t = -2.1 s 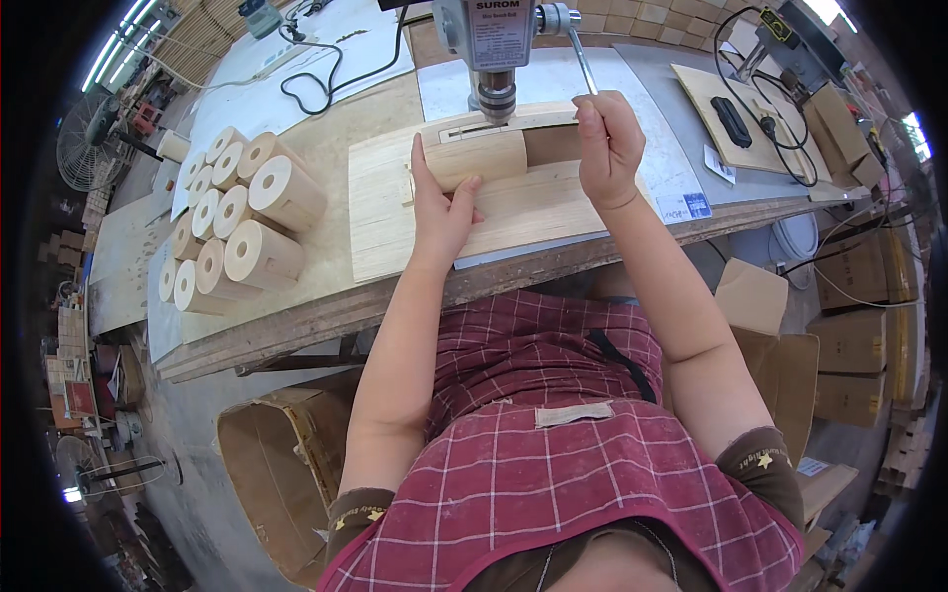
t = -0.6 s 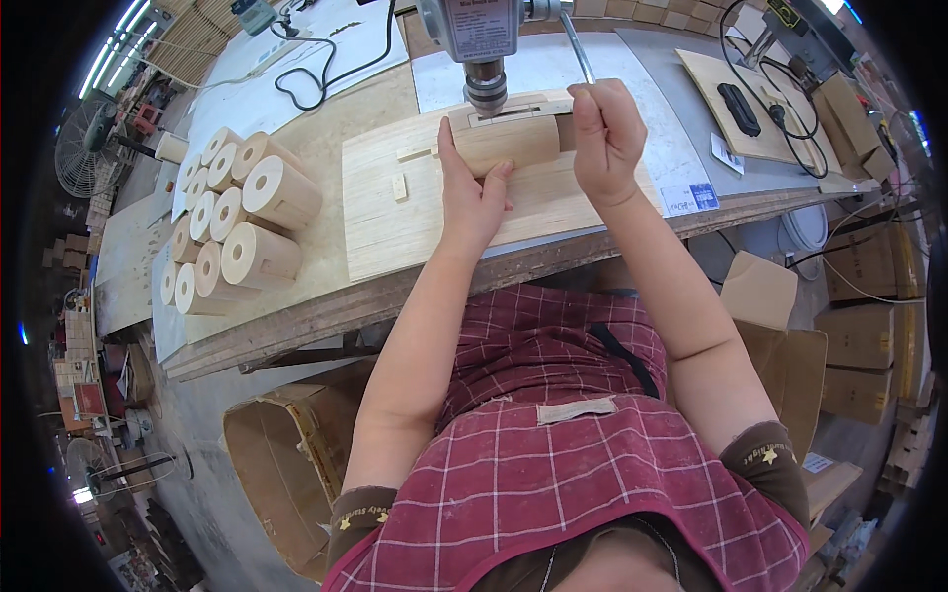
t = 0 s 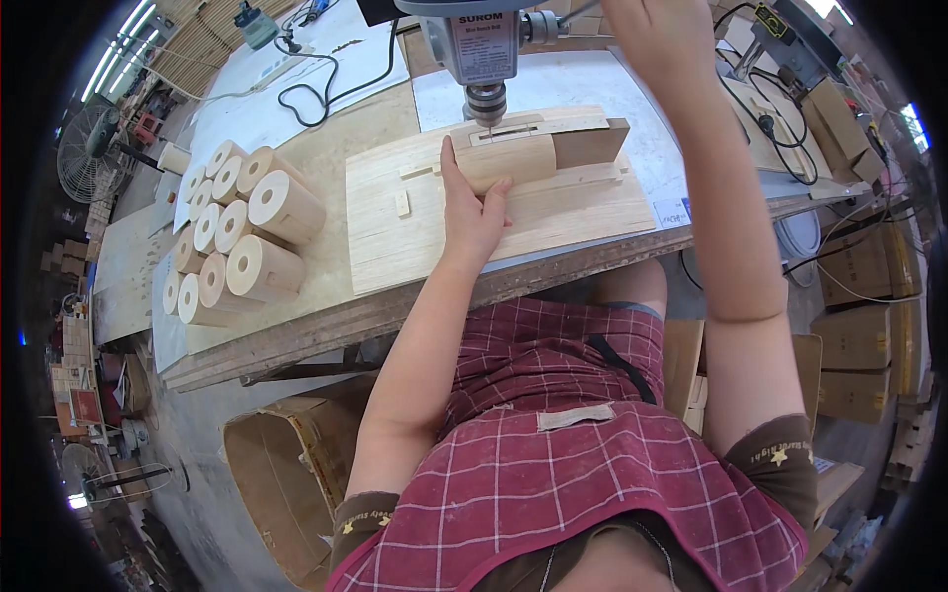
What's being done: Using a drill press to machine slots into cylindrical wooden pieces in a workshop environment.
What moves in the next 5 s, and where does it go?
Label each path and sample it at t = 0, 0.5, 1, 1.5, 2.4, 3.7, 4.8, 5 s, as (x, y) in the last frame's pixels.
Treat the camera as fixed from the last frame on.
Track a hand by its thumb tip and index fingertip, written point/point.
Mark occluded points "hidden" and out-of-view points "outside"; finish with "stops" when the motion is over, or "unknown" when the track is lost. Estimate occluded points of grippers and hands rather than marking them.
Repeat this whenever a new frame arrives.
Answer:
slotted wooden cylinder: (504, 160) (507, 160) (439, 194) (388, 237) (491, 197) (473, 164) stops
wooden slot guide jig: (578, 141) (579, 141) (599, 169) (594, 190) (569, 171) (550, 143) (542, 143) (540, 142)
drill press feed lever with red knob: (584, 9) (560, 3) (560, 3) (560, 3) (560, 3) (561, 8) (574, 63) (571, 61)
left hand: (505, 185)/(445, 143) (495, 194)/(444, 139) (422, 227)/(380, 173) (351, 222)/(331, 211) (449, 193)/(435, 166) (472, 191)/(416, 153) stops
right hand: outside outside (616, 170)/(620, 146) (624, 196)/(628, 171) (583, 180)/(588, 155) outside (582, 102)/(572, 88) (578, 106)/(568, 93)

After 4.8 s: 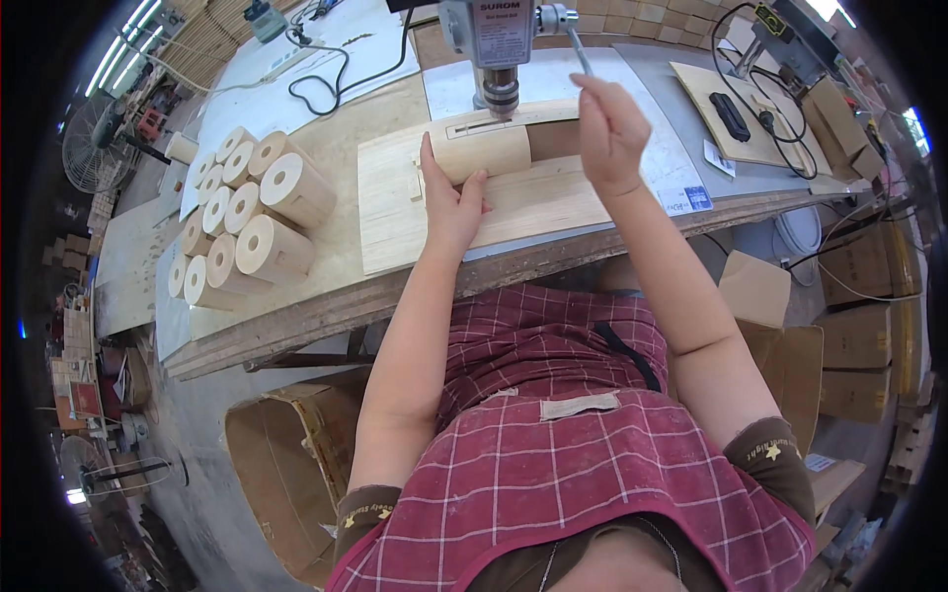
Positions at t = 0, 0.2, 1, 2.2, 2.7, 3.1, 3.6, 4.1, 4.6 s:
slotted wooden cylinder: (481, 151) (481, 148) (514, 143) (513, 142) (514, 144) (514, 146) (449, 179) (324, 242) (318, 246)
wooden slot guide jig: (550, 132) (548, 131) (585, 128) (565, 128) (586, 127) (584, 127) (591, 152) (588, 154) (585, 158)
drill press feed lever with red knob: (581, 53) (578, 52) outside (578, 57) outside outside hidden hidden hidden
left hand: (481, 178)/(428, 139) (481, 177)/(428, 138) (516, 170)/(460, 130) (515, 169)/(459, 130) (516, 170)/(460, 131) (505, 178)/(457, 130) (427, 215)/(383, 158) (289, 254)/(310, 238) (299, 246)/(275, 224)
right hand: (589, 90)/(580, 76) (584, 94)/(575, 81) outside (577, 99)/(579, 104) outside (586, 31)/(578, 17) (607, 157)/(609, 134) (613, 152)/(613, 132) (614, 159)/(617, 136)

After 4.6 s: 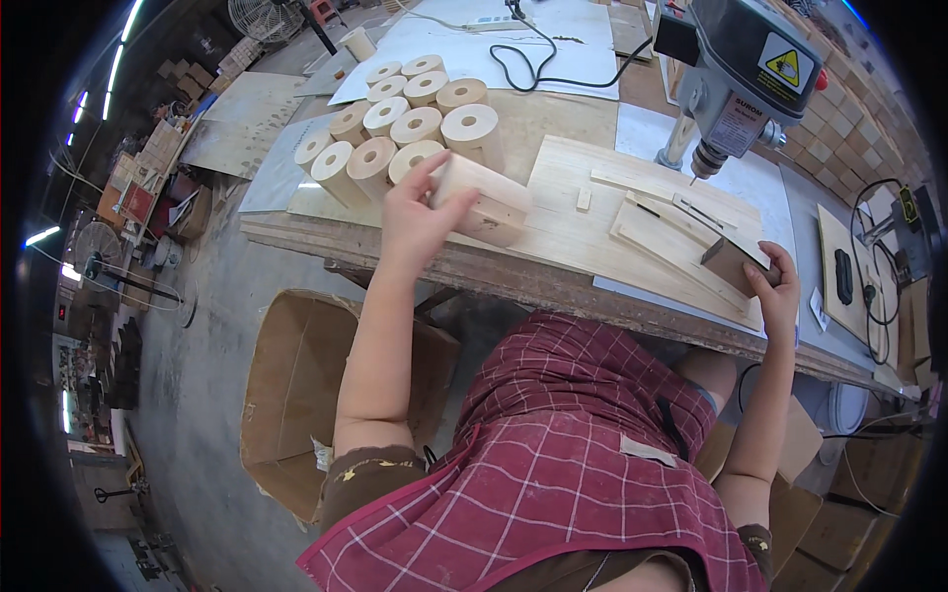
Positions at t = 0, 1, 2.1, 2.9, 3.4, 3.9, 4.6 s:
slotted wooden cylinder: (483, 200) (478, 160) hidden hidden hidden hidden (475, 161)
slotted wooden cylinder: hidden hidden hidden hidden hidden (760, 479) (708, 313)
wooden slot guide jig: (730, 255) (735, 255) (753, 272) stops
left hand: (468, 189)/(452, 158) (489, 180)/(488, 151) (632, 260)/(639, 221) (647, 246)/(637, 201) (646, 254)/(639, 214) (678, 283)/(690, 248) (671, 351)/(670, 264)
right hand: (747, 267)/(758, 249) (742, 272)/(753, 253) (658, 509)/(655, 517) (594, 514)/(594, 512) (607, 504)/(603, 503) (758, 500)/(773, 493) (740, 352)/(756, 319)

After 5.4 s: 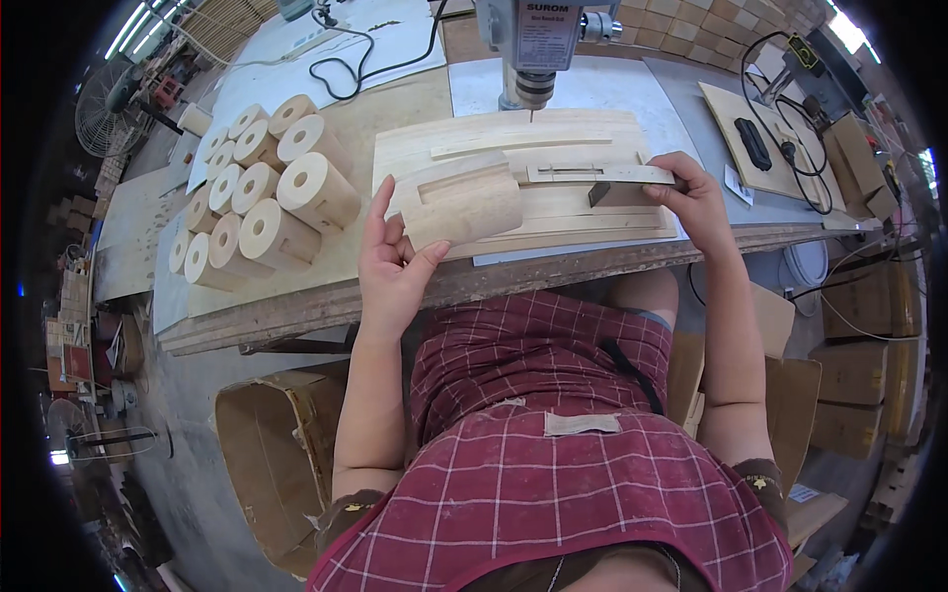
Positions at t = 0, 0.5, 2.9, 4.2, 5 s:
slotted wooden cylinder: (459, 201) (483, 214) (518, 154) (532, 154) (532, 152)
wooden slot guide jig: (619, 182) (601, 195) (590, 145) (608, 146) (581, 144)
drill press feed lever with red knob: hidden hidden (650, 48) (632, 20) (605, 68)
left hand: (446, 243)/(389, 177) (464, 255)/(416, 179) (514, 183)/(457, 132) (530, 181)/(475, 130) (528, 182)/(476, 131)
right hand: (644, 193)/(646, 169) (627, 203)/(628, 179) (671, 38)/(665, 29) outside (625, 82)/(639, 104)

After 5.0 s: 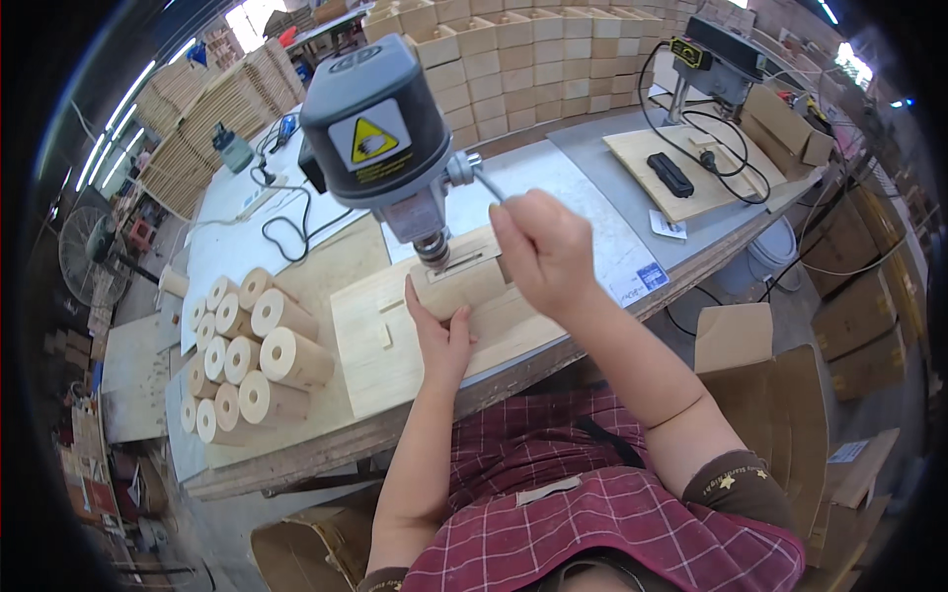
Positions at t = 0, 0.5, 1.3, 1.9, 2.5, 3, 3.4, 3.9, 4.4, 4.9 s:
slotted wooden cylinder: (459, 283) (448, 286) (451, 285) (459, 291) (399, 378) (464, 349) (451, 293) stops
wooden slot guide jig: (501, 259) (538, 242) (513, 256) (528, 264) (541, 321) (525, 312) (509, 263) stops
drill press feed lever with red knob: (492, 188) (482, 221) (432, 131) (464, 110) hidden hidden hidden hidden hidden hidden
left hand: (464, 310)/(407, 277) (460, 311)/(405, 277) (454, 309)/(403, 275) (455, 329)/(407, 282) (358, 367)/(347, 356) (422, 349)/(411, 320) (449, 310)/(397, 280) stops
right hand: (494, 218)/(513, 232) (490, 257)/(492, 249) (422, 59)/(440, 74) (541, 273)/(544, 245) (586, 314)/(585, 293) (551, 307)/(551, 284) (530, 259)/(526, 229) (667, 474)/(664, 468) (598, 553)/(598, 550) (643, 529)/(647, 523)

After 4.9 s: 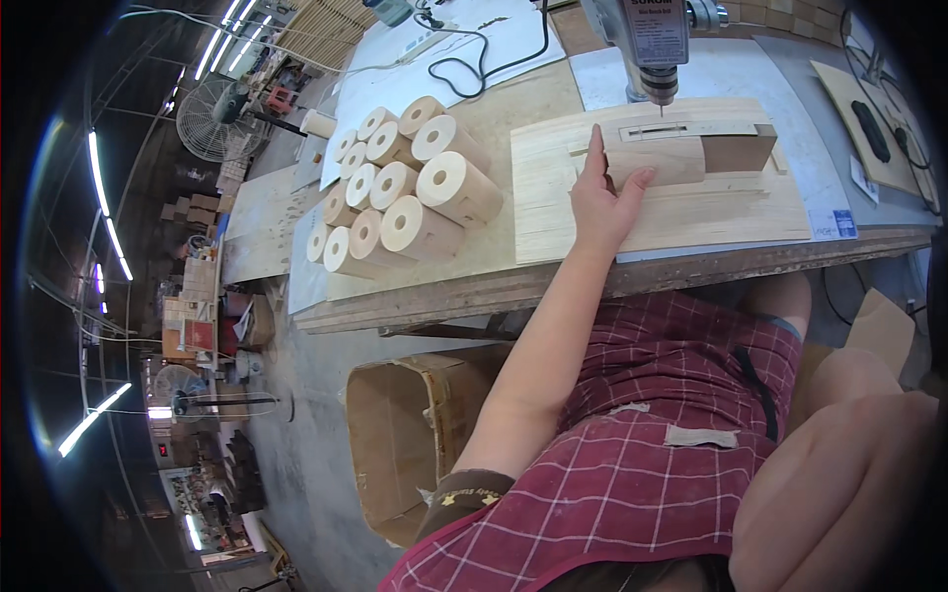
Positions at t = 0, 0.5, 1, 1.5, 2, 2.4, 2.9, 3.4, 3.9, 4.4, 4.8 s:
right hand: (787, 498)/(792, 493) (745, 517)/(752, 514) (798, 489)/(806, 488) (736, 519)/(749, 517) (757, 512)/(773, 510) (795, 495)/(811, 491) (751, 268)/(773, 281) (720, 231)/(753, 248) (865, 452)/(856, 466) (852, 521)/(853, 513) (783, 537)/(801, 527)

